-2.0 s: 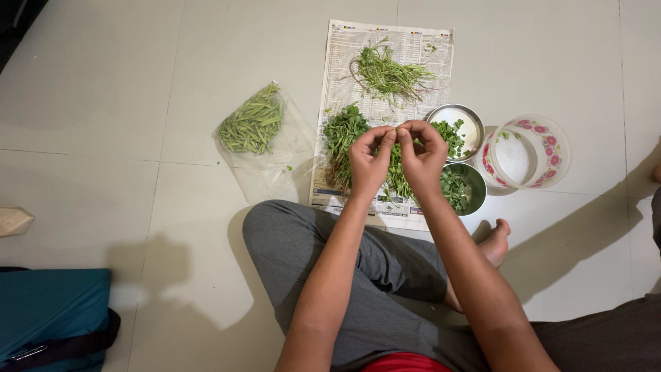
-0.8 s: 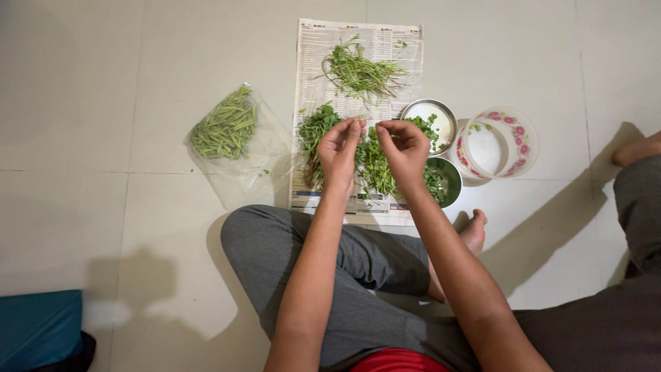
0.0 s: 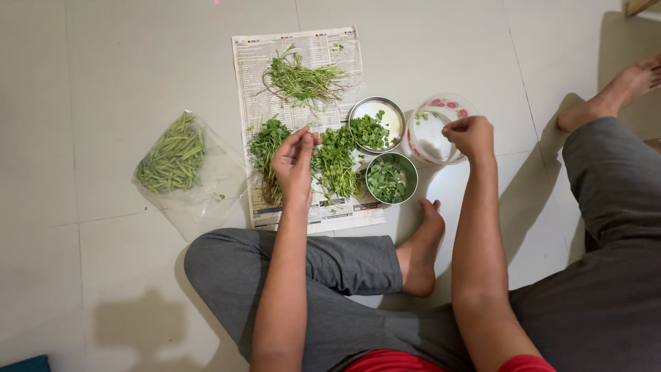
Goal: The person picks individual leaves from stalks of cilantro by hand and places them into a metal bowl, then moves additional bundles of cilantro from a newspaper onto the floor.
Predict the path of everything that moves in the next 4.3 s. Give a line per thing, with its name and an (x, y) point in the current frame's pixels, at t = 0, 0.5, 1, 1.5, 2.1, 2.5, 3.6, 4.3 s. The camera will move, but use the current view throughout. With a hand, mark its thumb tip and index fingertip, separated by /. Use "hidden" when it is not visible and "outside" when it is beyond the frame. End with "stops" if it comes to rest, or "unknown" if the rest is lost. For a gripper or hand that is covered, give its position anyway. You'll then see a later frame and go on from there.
green bean pod: (311, 129) (312, 132) (323, 139) (332, 144) (333, 147) (335, 147) (330, 142) (323, 136)
left hand: (310, 137)/(308, 129) (313, 137)/(312, 131) (315, 137)/(313, 138) (333, 148)/(331, 147) (335, 153)/(334, 149) (336, 153)/(336, 149) (330, 146)/(334, 143) (320, 141)/(324, 137)
right hand: (447, 129)/(450, 128) (447, 107)/(446, 100) (333, 142)/(332, 131) (338, 145)/(337, 139) (339, 146)/(337, 142) (342, 147)/(339, 142) (338, 141)/(337, 137) (331, 140)/(330, 136)

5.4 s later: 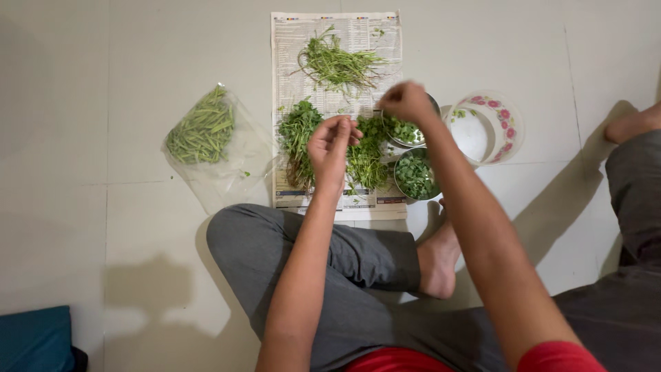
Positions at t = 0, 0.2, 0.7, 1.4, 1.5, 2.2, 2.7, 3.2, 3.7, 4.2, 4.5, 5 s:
green bean pod: (348, 120) (358, 123) (358, 118) (367, 122) (367, 122) (377, 130) stops
small green bean piece: hidden hidden hidden hidden hidden hidden (467, 117) (469, 109) (499, 70) (512, 72) (517, 73) (509, 76)
left hand: (345, 122)/(351, 119) (356, 127)/(360, 124) (358, 128)/(360, 113) (364, 130)/(365, 118) (364, 129)/(366, 116) (373, 134)/(376, 124) stops
right hand: (379, 105)/(385, 102) (385, 43)/(390, 47) (443, 58)/(448, 60) (492, 114)/(482, 107) (489, 119)/(479, 111) (379, 135)/(380, 124) (467, 123)/(472, 117) (472, 111)/(473, 112) (500, 76)/(507, 69) (513, 81)/(521, 62) (517, 83)/(521, 65) (514, 79)/(519, 73)

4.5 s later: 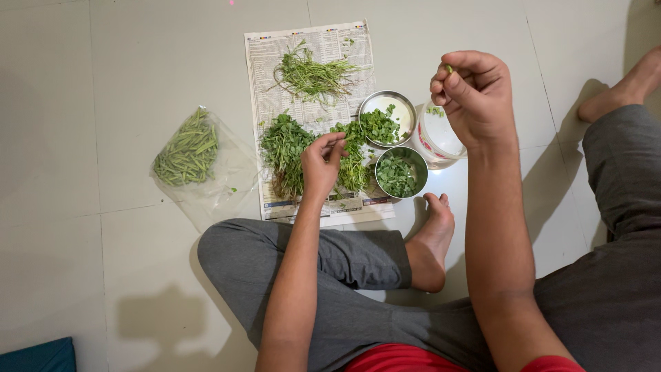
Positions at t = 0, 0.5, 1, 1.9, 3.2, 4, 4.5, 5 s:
right hand: (450, 77)/(450, 62) (448, 75)/(452, 69) (455, 117)/(457, 109) (436, 114)/(435, 106) (383, 91)/(381, 86) (376, 108)/(375, 101) (339, 130)/(340, 125) (342, 139)/(341, 134)

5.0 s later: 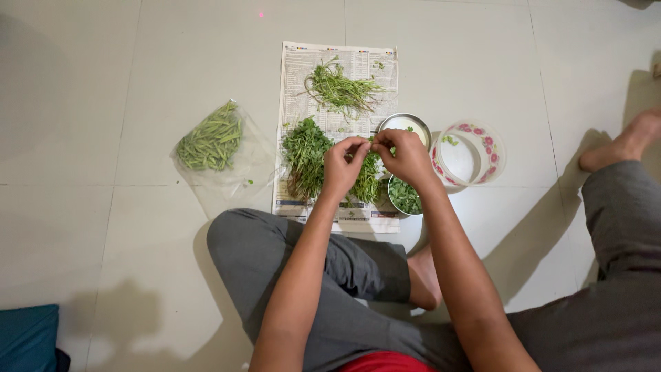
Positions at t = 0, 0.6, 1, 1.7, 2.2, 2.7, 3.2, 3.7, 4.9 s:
green bean pod: (371, 142) (372, 144) (368, 151) (372, 155) (368, 159) stops
left hand: (368, 144)/(369, 143) (366, 144)/(369, 143) (363, 151)/(366, 150) (369, 155)/(370, 154) (365, 158)/(365, 157) stops
right hand: (376, 147)/(375, 142) (377, 149)/(379, 146) (375, 156)/(378, 150) (374, 164)/(375, 157) (373, 164)/(374, 160) (370, 165)/(370, 161) (372, 167)/(374, 162) (373, 166)/(374, 162) (371, 158)/(369, 156)

